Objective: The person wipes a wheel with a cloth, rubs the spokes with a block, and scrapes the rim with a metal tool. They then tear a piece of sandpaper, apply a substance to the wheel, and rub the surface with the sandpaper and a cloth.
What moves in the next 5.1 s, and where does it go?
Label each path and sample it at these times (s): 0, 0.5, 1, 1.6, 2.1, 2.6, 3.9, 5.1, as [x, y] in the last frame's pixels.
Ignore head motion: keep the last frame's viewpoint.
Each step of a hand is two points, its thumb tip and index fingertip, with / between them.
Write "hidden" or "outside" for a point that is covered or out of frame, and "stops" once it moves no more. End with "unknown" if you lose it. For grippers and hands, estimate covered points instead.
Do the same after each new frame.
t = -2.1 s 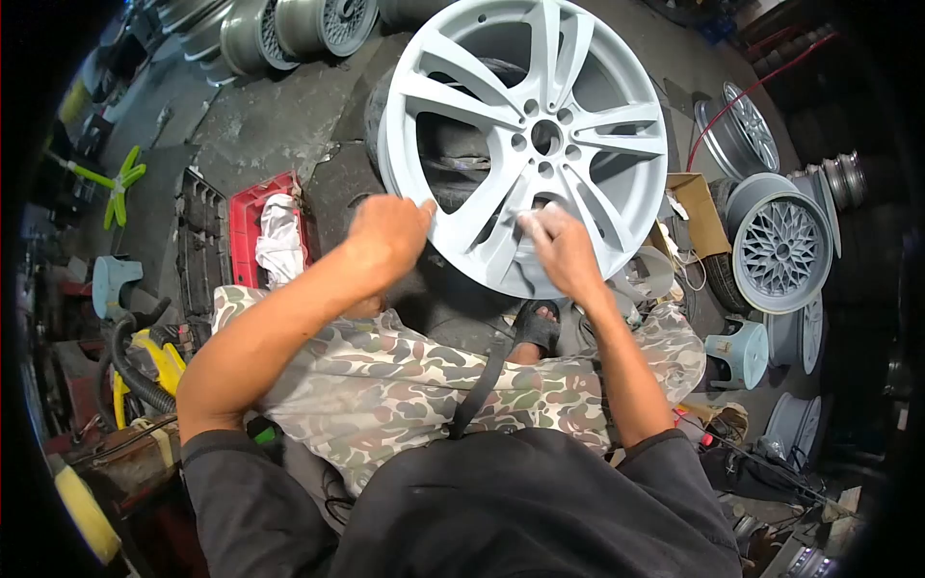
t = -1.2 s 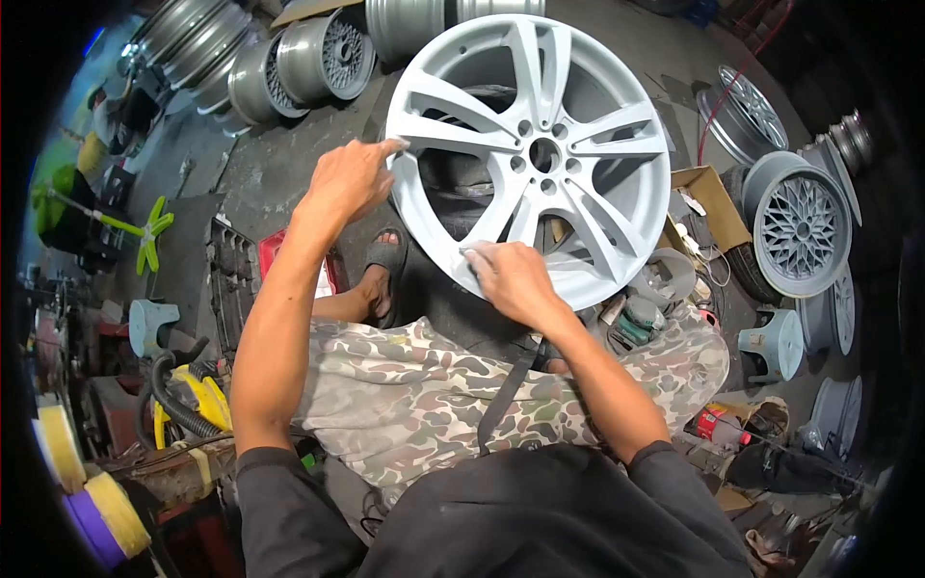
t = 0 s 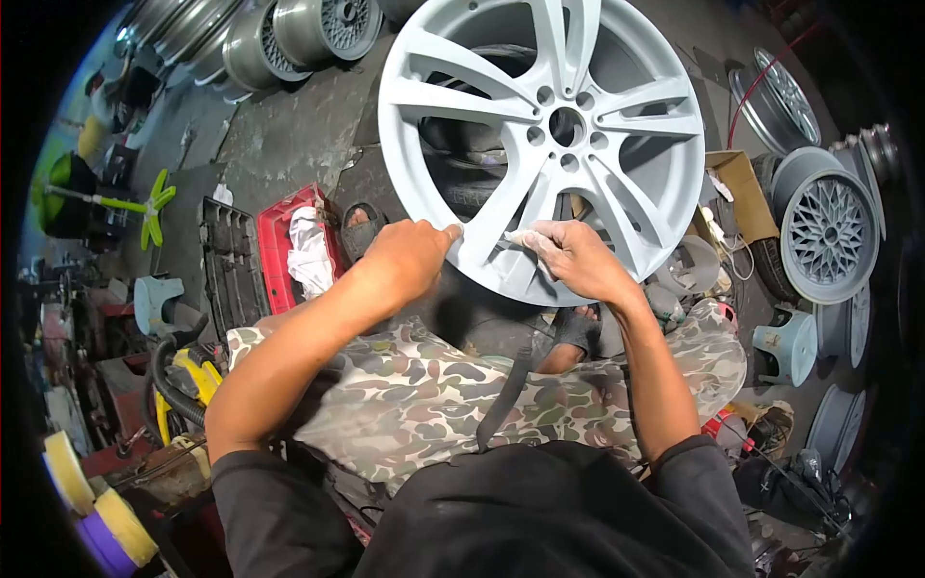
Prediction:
small folded pale sandpaper piece: [516, 237] [518, 236] [520, 239] [466, 237] [485, 211] [448, 216] [449, 213] [535, 195]
left hand: [422, 266]/[454, 229] [432, 264]/[445, 251] [380, 244]/[379, 249] [413, 246]/[442, 216] [399, 242]/[418, 192] [376, 195]/[394, 180] [355, 194]/[376, 170] [395, 223]/[424, 179]
right hand: [526, 236]/[518, 244] [533, 238]/[525, 237] [532, 248]/[529, 242] [478, 257]/[479, 251] [496, 225]/[504, 220] [454, 231]/[453, 216] [459, 213]/[460, 218] [531, 202]/[533, 185]

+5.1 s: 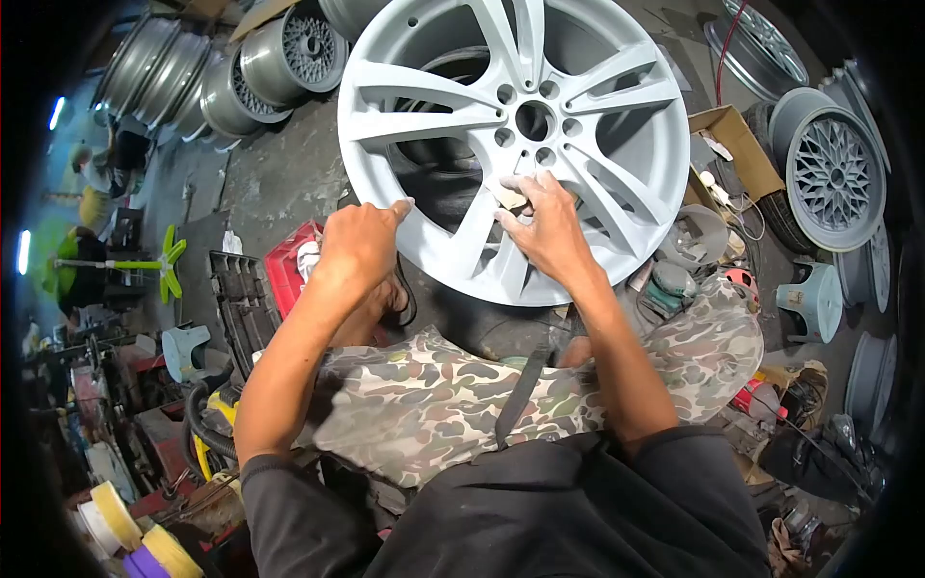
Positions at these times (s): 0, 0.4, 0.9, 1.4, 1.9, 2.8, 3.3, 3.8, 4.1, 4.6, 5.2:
small folded pale sandpaper piece: [510, 198] [477, 209] [430, 237] [435, 245] [435, 246] [431, 233] [428, 235] [547, 209] [552, 212] [549, 216] [557, 208]
left hand: [382, 250]/[403, 202] [375, 237]/[396, 201] [357, 227]/[374, 171] [343, 228]/[376, 172] [344, 233]/[375, 174] [350, 242]/[376, 179] [354, 245]/[380, 181] [422, 308]/[437, 252] [454, 323]/[476, 283] [420, 275]/[434, 223] [431, 324]/[449, 267]
right hand: [507, 206]/[507, 188] [487, 223]/[487, 216] [445, 254]/[444, 254] [448, 258]/[440, 249] [448, 265]/[441, 256] [445, 253]/[438, 247] [439, 240]/[437, 238] [547, 214]/[542, 203] [548, 216]/[544, 207] [544, 216]/[544, 209] [548, 207]/[549, 201]

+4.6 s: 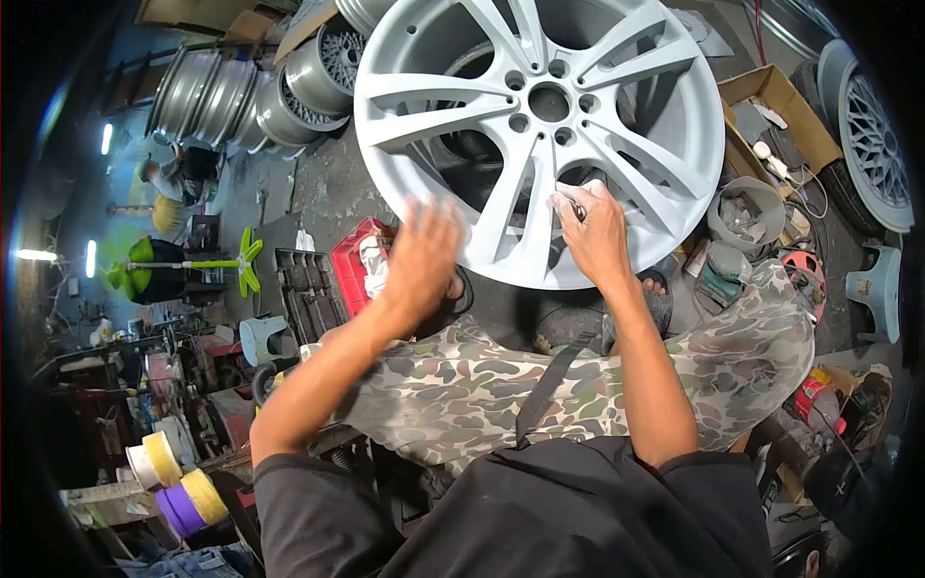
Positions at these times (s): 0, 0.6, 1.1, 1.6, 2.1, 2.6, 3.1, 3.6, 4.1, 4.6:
small folded pale sandpaper piece: [567, 198] [576, 189] [580, 181] [539, 211] [515, 232] [522, 241] [501, 246] [519, 236] [532, 195] [553, 144]
left hand: [447, 264]/[457, 214] [449, 309]/[464, 255] [438, 282]/[459, 235] [522, 208]/[521, 217] [505, 227]/[507, 237] [504, 240]/[495, 243] [478, 216]/[487, 228] [407, 141]/[388, 108] [433, 133]/[414, 125] [393, 131]/[374, 120]
right hand: [559, 198]/[563, 191] [565, 188]/[569, 183] [574, 183]/[576, 174] [549, 201]/[537, 201] [520, 251]/[518, 225] [531, 223]/[533, 229] [500, 258]/[490, 216] [534, 248]/[523, 233] [533, 211]/[538, 200] [558, 153]/[550, 144]

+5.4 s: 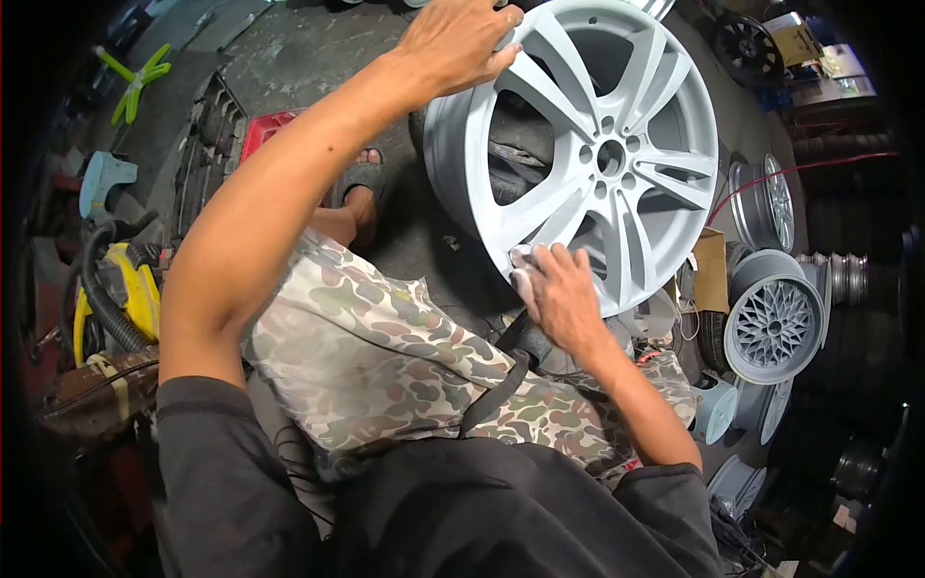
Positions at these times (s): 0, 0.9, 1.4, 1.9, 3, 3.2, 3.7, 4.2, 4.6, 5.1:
small folded pale sandpaper piece: [520, 259] [522, 260] [526, 255] [524, 267] [554, 231] [557, 231] [555, 231] [560, 235] [643, 258] [576, 333]
white cloth rag: [323, 190] [323, 190] [323, 190] [323, 190] [323, 190] [323, 190] [323, 190] [323, 190] [323, 190] [286, 181]
left hand: [516, 38]/[505, 24] [501, 44]/[488, 22] [507, 47]/[489, 23] [510, 73]/[471, 40] [453, 301]/[485, 252] [469, 314]/[496, 266] [448, 301]/[483, 252] [475, 334]/[480, 303] [435, 208]/[394, 199] [290, 151]/[275, 145]
right hand: [521, 276]/[523, 263] [520, 276]/[524, 260] [524, 268]/[529, 252] [523, 283]/[526, 265] [548, 249]/[554, 230] [547, 248]/[553, 229] [546, 252]/[552, 236] [551, 252]/[556, 236] [653, 256]/[647, 252] [570, 332]/[576, 334]

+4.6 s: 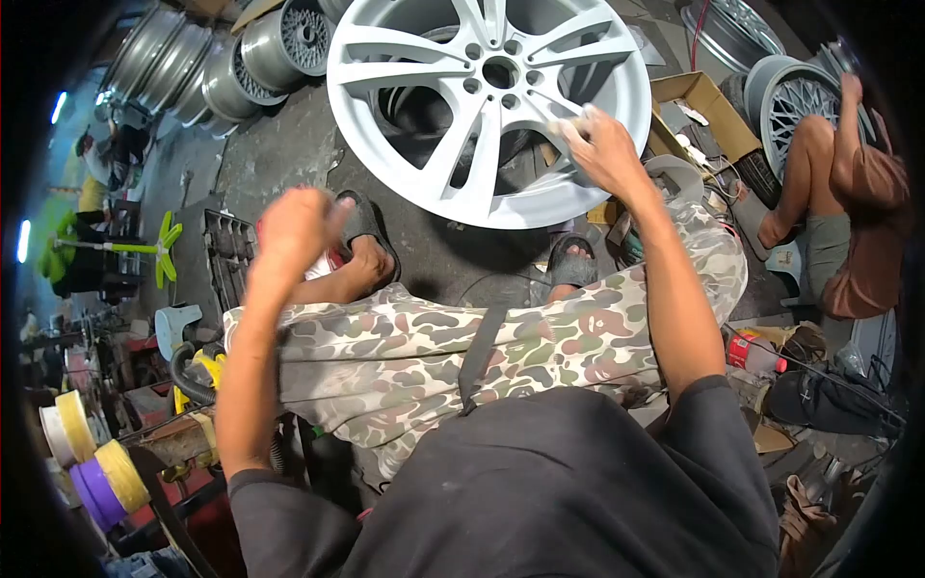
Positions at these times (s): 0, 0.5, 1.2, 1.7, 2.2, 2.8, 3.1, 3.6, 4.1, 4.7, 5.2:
small folded pale sandpaper piece: [564, 129] [587, 242] hidden hidden [642, 211] hidden hidden hidden hidden hidden hidden
white cloth rag: [321, 263] [281, 250] [307, 251] [282, 243] [274, 256] [373, 237] [430, 226] [445, 239] [445, 241] [418, 245] [282, 250]
flat brownish metal scraper tool: hidden hidden hidden [699, 90] [699, 90] [662, 89] [644, 90] [612, 92] [592, 110] [585, 131] [587, 137]
left hand: [346, 207]/[322, 218] [277, 230]/[267, 232] [324, 287]/[318, 294] [250, 274]/[258, 275] [208, 269]/[215, 267] [335, 190]/[341, 202] [442, 223]/[424, 228] [441, 217]/[430, 226] [438, 220]/[428, 228] [386, 210]/[378, 218] [178, 268]/[178, 280]
right hand: [564, 120]/[569, 122] [578, 244]/[591, 244] [554, 271]/[568, 255] [535, 261]/[550, 264] [632, 217]/[632, 210] [710, 125]/[711, 104] [723, 105]/[722, 91] [616, 83]/[605, 98] [596, 104]/[591, 118] [591, 125]/[586, 138] [588, 133]/[590, 146]

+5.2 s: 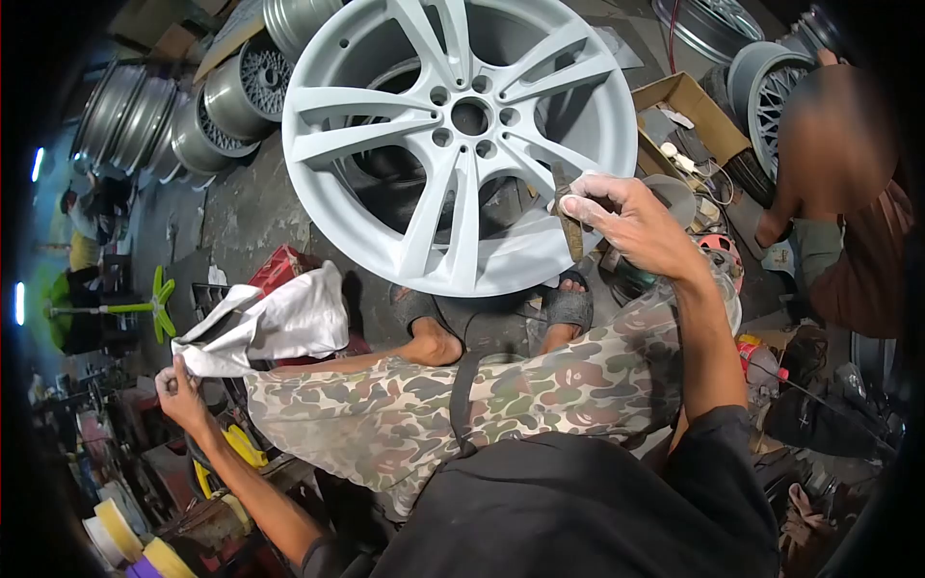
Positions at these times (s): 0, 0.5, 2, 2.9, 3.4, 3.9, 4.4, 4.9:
white cloth rag: [275, 321] [356, 312] stops
flat brownish metal scraper tool: [568, 211] [571, 222] [551, 196] [554, 200] [637, 152] [709, 231] [703, 240] [694, 254]
left hand: [177, 357]/[180, 368] [346, 250]/[343, 242] [511, 201]/[514, 181] [487, 198]/[491, 181] [473, 237]/[468, 235] [436, 253]/[427, 254] [754, 260]/[693, 207] [791, 549]/[844, 511]
right hand: [568, 203]/[572, 210] [568, 214]/[574, 225] [569, 203]/[564, 217] [570, 210]/[560, 206] [621, 164]/[614, 161] [695, 223]/[702, 232] [712, 228]/[701, 220] [699, 236]/[691, 232]

